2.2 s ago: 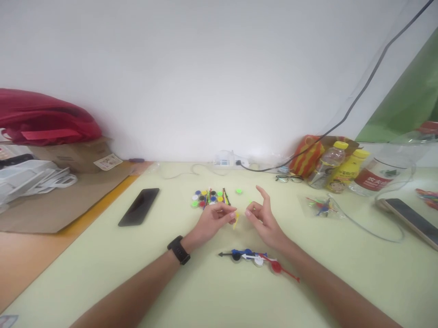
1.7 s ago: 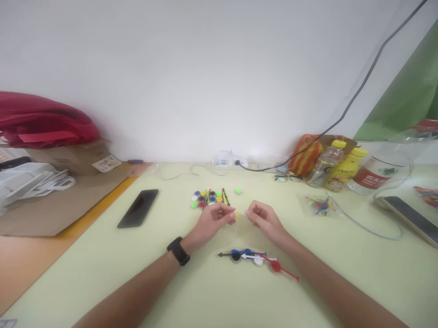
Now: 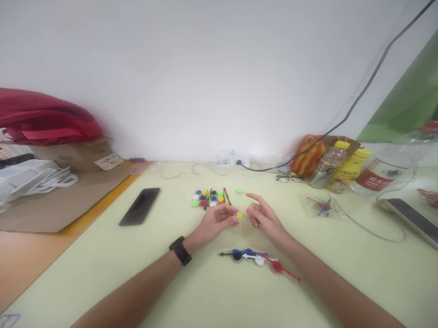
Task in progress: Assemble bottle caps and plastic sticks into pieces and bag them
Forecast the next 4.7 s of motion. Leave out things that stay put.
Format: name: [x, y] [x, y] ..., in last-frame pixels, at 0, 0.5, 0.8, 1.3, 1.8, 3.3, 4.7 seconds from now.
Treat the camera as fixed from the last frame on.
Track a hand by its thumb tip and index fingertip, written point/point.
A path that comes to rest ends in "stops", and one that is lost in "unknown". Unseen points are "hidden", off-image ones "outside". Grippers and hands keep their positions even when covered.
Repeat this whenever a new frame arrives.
yellow cap-and-stick spinner: [239, 216] [240, 215] [241, 217] [238, 213] [238, 212] [241, 217] [251, 251]
left hand: [240, 220]/[239, 214] [241, 221]/[239, 215] [244, 224]/[241, 219] [241, 219]/[235, 214] [240, 218]/[238, 213] [243, 224]/[240, 219] [256, 272]/[264, 251]
right hand: [250, 207]/[247, 211] [241, 217]/[245, 217] [242, 218]/[244, 220] [249, 207]/[246, 200] [251, 205]/[258, 220] [242, 217]/[244, 216] [250, 215]/[245, 207]

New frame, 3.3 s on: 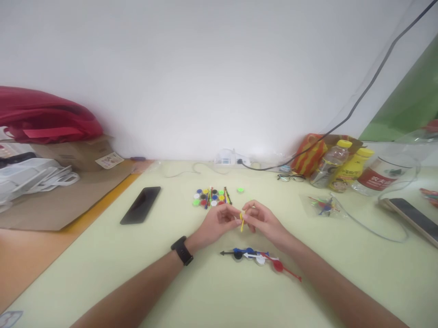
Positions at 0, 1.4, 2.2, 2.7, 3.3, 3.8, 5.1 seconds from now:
yellow cap-and-stick spinner: [242, 216] [252, 250] hidden hidden [243, 244] stops
green cap: [240, 190] [240, 190] [240, 190] [240, 190] [240, 190] [246, 213] [239, 215]
green plastic stick: [255, 205] [255, 205] hidden hidden hidden hidden [233, 214]
red cap-and-stick spinner: [278, 266] [278, 266] [271, 250] [265, 248] stops
left hand: [244, 223]/[241, 218] [258, 271]/[266, 251] [270, 286]/[276, 257] [256, 281]/[270, 257] [226, 209]/[231, 206] [237, 221]/[240, 211] [242, 220]/[241, 213]
right hand: [244, 216]/[245, 215] [251, 214]/[246, 206] [252, 208]/[246, 195] [250, 212]/[244, 197] [262, 212]/[246, 207] [259, 220]/[249, 224] [247, 213]/[243, 213]

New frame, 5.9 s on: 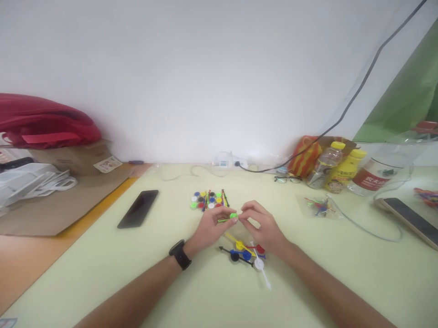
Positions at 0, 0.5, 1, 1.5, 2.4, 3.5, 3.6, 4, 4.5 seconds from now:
green cap: [233, 216] [235, 218] [235, 220] [240, 222] [241, 212] [234, 212] stops
green plastic stick: [229, 219] [233, 219] [235, 221] [242, 226] [243, 221] [234, 213] [235, 213] [237, 221] [235, 220]
right hand: [244, 220]/[239, 223] [240, 218]/[240, 217] [240, 217]/[241, 215] [244, 213]/[243, 206] [243, 214]/[242, 213] [253, 205]/[265, 230] [250, 208]/[254, 220] [242, 217]/[244, 216] [247, 214]/[253, 191]

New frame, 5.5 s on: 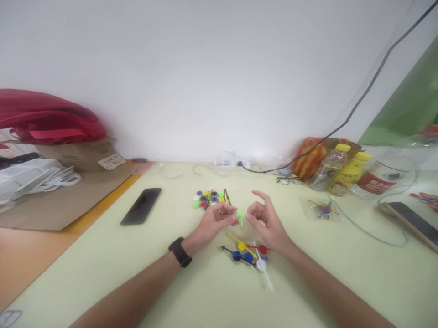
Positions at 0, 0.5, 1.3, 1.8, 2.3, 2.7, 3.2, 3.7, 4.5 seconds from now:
right hand: [247, 215]/[252, 194] [250, 211]/[247, 200] [254, 203]/[249, 198] [246, 212]/[246, 210] [255, 208]/[266, 238] [241, 218]/[239, 213] [249, 213]/[252, 234] [254, 207]/[267, 231] [247, 215]/[248, 197]

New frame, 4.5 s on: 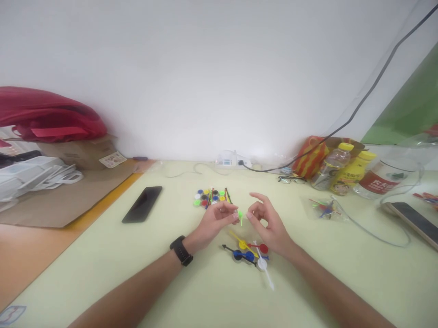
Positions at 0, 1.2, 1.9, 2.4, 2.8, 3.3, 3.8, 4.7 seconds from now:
green cap: [240, 214] [246, 215] [251, 236] stops
green plastic stick: [241, 218] [248, 216] [255, 238] stops
clear plastic bag: hidden [266, 164] [266, 164] [266, 162] [256, 161] [244, 170] [245, 170] [226, 143]
right hand: [249, 214]/[250, 196] [256, 224]/[255, 224] [266, 180]/[264, 175] [275, 168]/[273, 164] [269, 161]/[268, 153] [261, 161]/[261, 166] [262, 160]/[261, 163] [264, 148]/[259, 151]

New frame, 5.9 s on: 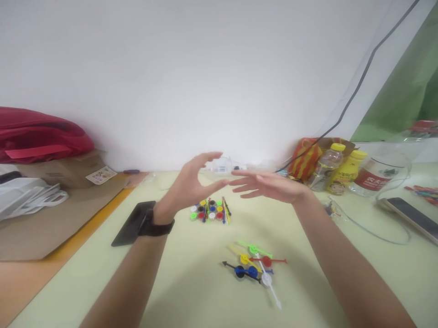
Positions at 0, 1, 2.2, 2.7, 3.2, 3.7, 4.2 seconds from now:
yellow cap-and-stick spinner: [244, 259] [244, 259] [244, 259] [244, 259] [244, 259] [243, 258] [249, 223]
green cap: [253, 250] [253, 250] [242, 180] [228, 204] [222, 198] [221, 199] [217, 201]
green plastic stick: [257, 251] [257, 251] [244, 179] [228, 205] [222, 199] [221, 200] [217, 202]
clear plastic bag: [222, 173] [220, 174] [225, 194] [229, 198] [224, 188] [223, 189] [221, 193]
left hand: [228, 181]/[226, 156] [220, 194]/[213, 170] [233, 200]/[238, 191] [239, 193]/[245, 190] [223, 174]/[230, 184] [225, 177]/[232, 187] [224, 177]/[234, 192]
right hand: [256, 179]/[234, 174] [245, 247]/[240, 244] [254, 178]/[254, 175] [254, 172]/[254, 174] [236, 247]/[229, 240] [234, 254]/[231, 251] [247, 210]/[244, 212]

